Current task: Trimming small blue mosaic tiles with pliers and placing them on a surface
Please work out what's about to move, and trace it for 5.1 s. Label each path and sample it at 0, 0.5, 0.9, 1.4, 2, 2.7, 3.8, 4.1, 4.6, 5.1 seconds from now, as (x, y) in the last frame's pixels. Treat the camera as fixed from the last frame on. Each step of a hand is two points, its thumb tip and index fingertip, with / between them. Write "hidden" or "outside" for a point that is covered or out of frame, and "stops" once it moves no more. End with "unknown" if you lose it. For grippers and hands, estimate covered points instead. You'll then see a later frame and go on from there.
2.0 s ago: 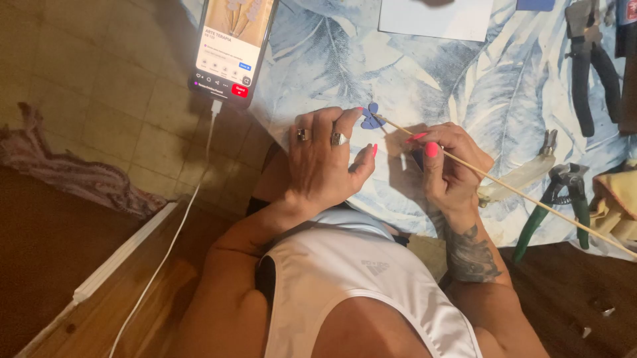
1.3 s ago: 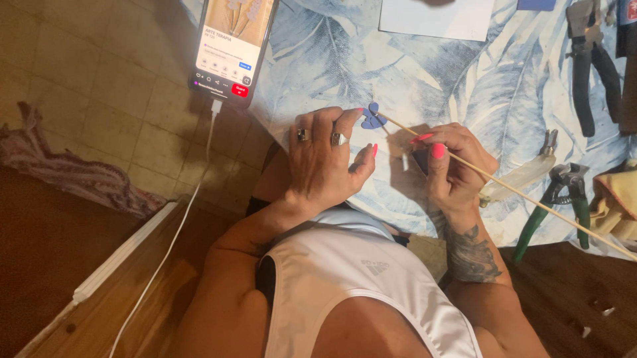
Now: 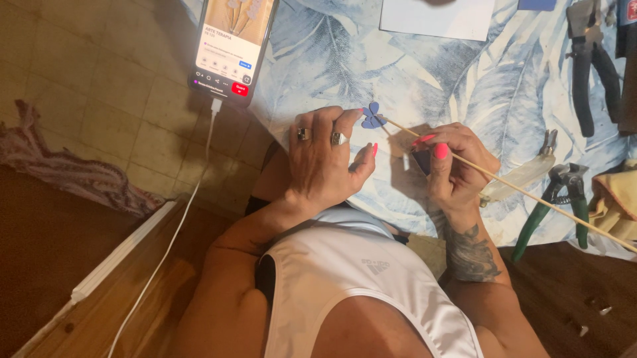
long wooden skewer: (510, 185) (513, 174) (517, 178) (514, 180) (512, 180) (517, 187) (501, 143) (502, 176) (574, 161) (532, 151)
left hand: (370, 144)/(359, 108) (371, 144)/(360, 108) (372, 147)/(359, 117) (371, 148)/(359, 119) (371, 148)/(358, 119) (369, 145)/(356, 117) (388, 195)/(399, 182) (404, 247)/(422, 242) (379, 161)/(335, 111) (378, 154)/(339, 105)
right hand: (438, 144)/(428, 141) (451, 146)/(438, 147) (456, 145)/(443, 145) (447, 145)/(434, 145) (445, 145)/(432, 145) (463, 149)/(447, 140) (489, 153)/(486, 168) (519, 175)/(487, 184) (456, 155)/(453, 155) (430, 132)/(425, 124)

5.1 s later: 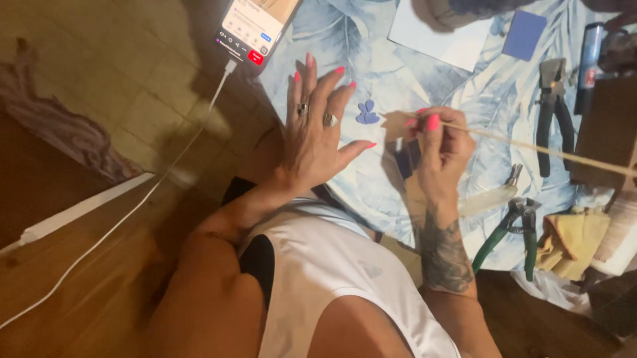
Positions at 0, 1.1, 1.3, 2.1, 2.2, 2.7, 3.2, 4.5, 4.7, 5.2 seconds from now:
long wooden skewer: (513, 142) (494, 145) (495, 144) (497, 146) (497, 146) (498, 151) (499, 152) stops
left hand: (375, 142)/(353, 83) (369, 134)/(357, 92) (368, 134)/(356, 94) (368, 133)/(358, 93) (369, 133)/(358, 94) (368, 133)/(357, 93) (369, 134)/(357, 98) (370, 133)/(362, 96) (370, 137)/(366, 99) (370, 137)/(368, 97)
right hand: (429, 120)/(425, 113) (395, 114)/(391, 111) (393, 114)/(391, 111) (397, 114)/(391, 111) (397, 112)/(390, 111) (401, 113)/(396, 110) (402, 114)/(397, 111) stops

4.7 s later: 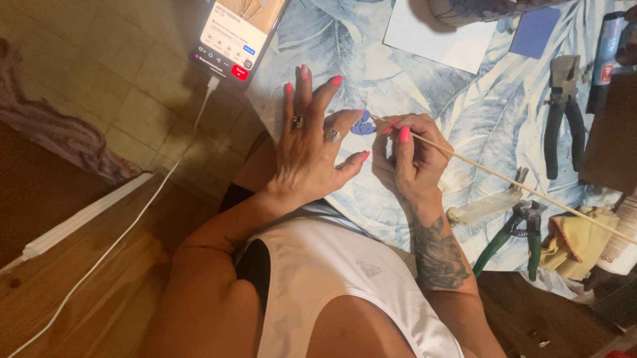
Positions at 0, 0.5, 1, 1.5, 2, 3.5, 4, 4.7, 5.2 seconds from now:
long wooden skewer: (502, 176) (501, 177) (502, 175) (502, 176) (502, 175) (501, 175) (498, 187) (498, 187) (506, 156)
left hand: (363, 152)/(357, 115) (363, 152)/(359, 113) (362, 151)/(359, 114) (363, 151)/(359, 114) (364, 150)/(359, 113) (362, 150)/(348, 107) (362, 153)/(350, 108) (361, 152)/(351, 110) (341, 124)/(351, 108)
right hand: (401, 130)/(394, 124) (399, 130)/(393, 124) (401, 129)/(394, 126) (400, 128)/(395, 125) (399, 129)/(393, 124) (400, 130)/(393, 125) (388, 133)/(384, 127) (388, 135)/(383, 130) (422, 136)/(410, 131)

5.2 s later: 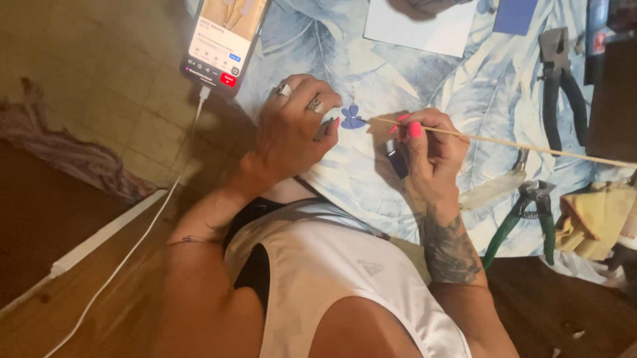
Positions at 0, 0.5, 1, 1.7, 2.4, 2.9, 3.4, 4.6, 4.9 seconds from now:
long wooden skewer: (503, 142) (482, 143) (482, 150) (485, 153) (484, 156) (484, 158) (480, 157) (543, 232) (543, 232)
cluster of blue petal-shaped tiles: (352, 117) (351, 113) (351, 114) (351, 115) (350, 115) (350, 116) (348, 116) (377, 160) (377, 160)
left hand: (333, 120)/(340, 104) (339, 120)/(339, 103) (336, 120)/(340, 106) (337, 121)/(341, 108) (337, 122)/(341, 109) (337, 122)/(342, 109) (336, 123)/(340, 110) (381, 189)/(391, 182) (392, 192)/(404, 185)
right hand: (412, 127)/(402, 123) (376, 113)/(368, 111) (377, 119)/(373, 113) (378, 118)/(375, 114) (380, 119)/(373, 115) (379, 120)/(373, 116) (378, 121)/(371, 119) (491, 187)/(496, 195) (507, 208)/(512, 215)

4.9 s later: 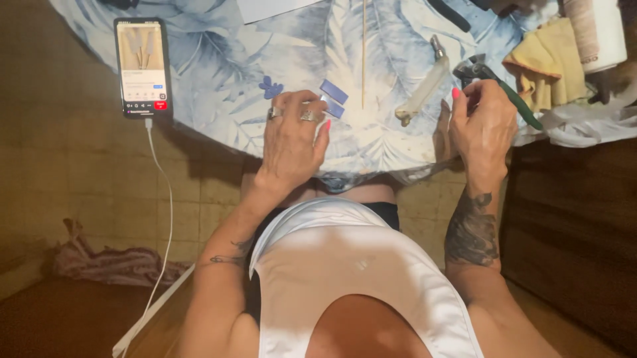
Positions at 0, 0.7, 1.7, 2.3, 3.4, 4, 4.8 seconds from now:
green-handled tile nippers: (495, 85) (495, 85) (450, 85) (403, 80) (385, 79) (385, 80) (396, 72)
blue rectangular tile strip: (333, 108) (331, 113) (340, 117) (326, 88) (326, 83) (326, 84) (332, 79)
left hand: (326, 123)/(325, 109) (314, 117)/(315, 102) (339, 124)/(340, 112) (323, 92)/(326, 76) (324, 87)/(328, 71) (326, 89)/(331, 72) (315, 67)/(340, 55)
right hand: (458, 93)/(468, 97) (462, 134)/(518, 98) (441, 109)/(449, 88) (427, 97)/(418, 78) (411, 92)/(409, 73) (416, 93)/(411, 76) (425, 84)/(423, 68)

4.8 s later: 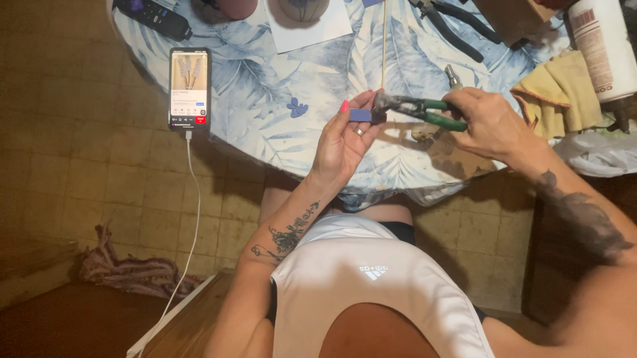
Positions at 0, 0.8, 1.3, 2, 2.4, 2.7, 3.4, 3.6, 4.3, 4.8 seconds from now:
green-handled tile nippers: (422, 109) (436, 102) (500, 107) (546, 128) (546, 84) (440, 64) (430, 49) (430, 47) (445, 45) (424, 59)
blue rectangular tile strip: (360, 115) hidden hidden (344, 74) (344, 74) hidden hidden hidden hidden hidden
small blue tile piece: hidden (408, 124) (454, 128) (485, 143) (485, 103) (454, 80) (376, 21) (375, 24) (374, 33) (383, 35)
clear-handled glass cutter: (448, 99) (448, 99) (448, 99) (459, 68) (485, 35) (479, 31) (466, 22) stops
left hand: (346, 106)/(369, 95) (365, 98)/(382, 86) (383, 86)/(387, 81) (447, 99)/(434, 94) (483, 62)/(448, 79) (420, 72)/(410, 90) (367, 18)/(374, 45) (376, 42)/(383, 38) (370, 34)/(360, 70) (378, 26)/(372, 50)
right hand: (449, 120)/(447, 105) (411, 131)/(425, 114) (455, 136)/(471, 122) (480, 147)/(503, 139) (479, 115)/(504, 90) (429, 85)/(444, 46) (436, 70)/(438, 44) (443, 71)/(434, 41) (437, 63)/(433, 50) (434, 80)/(433, 56)

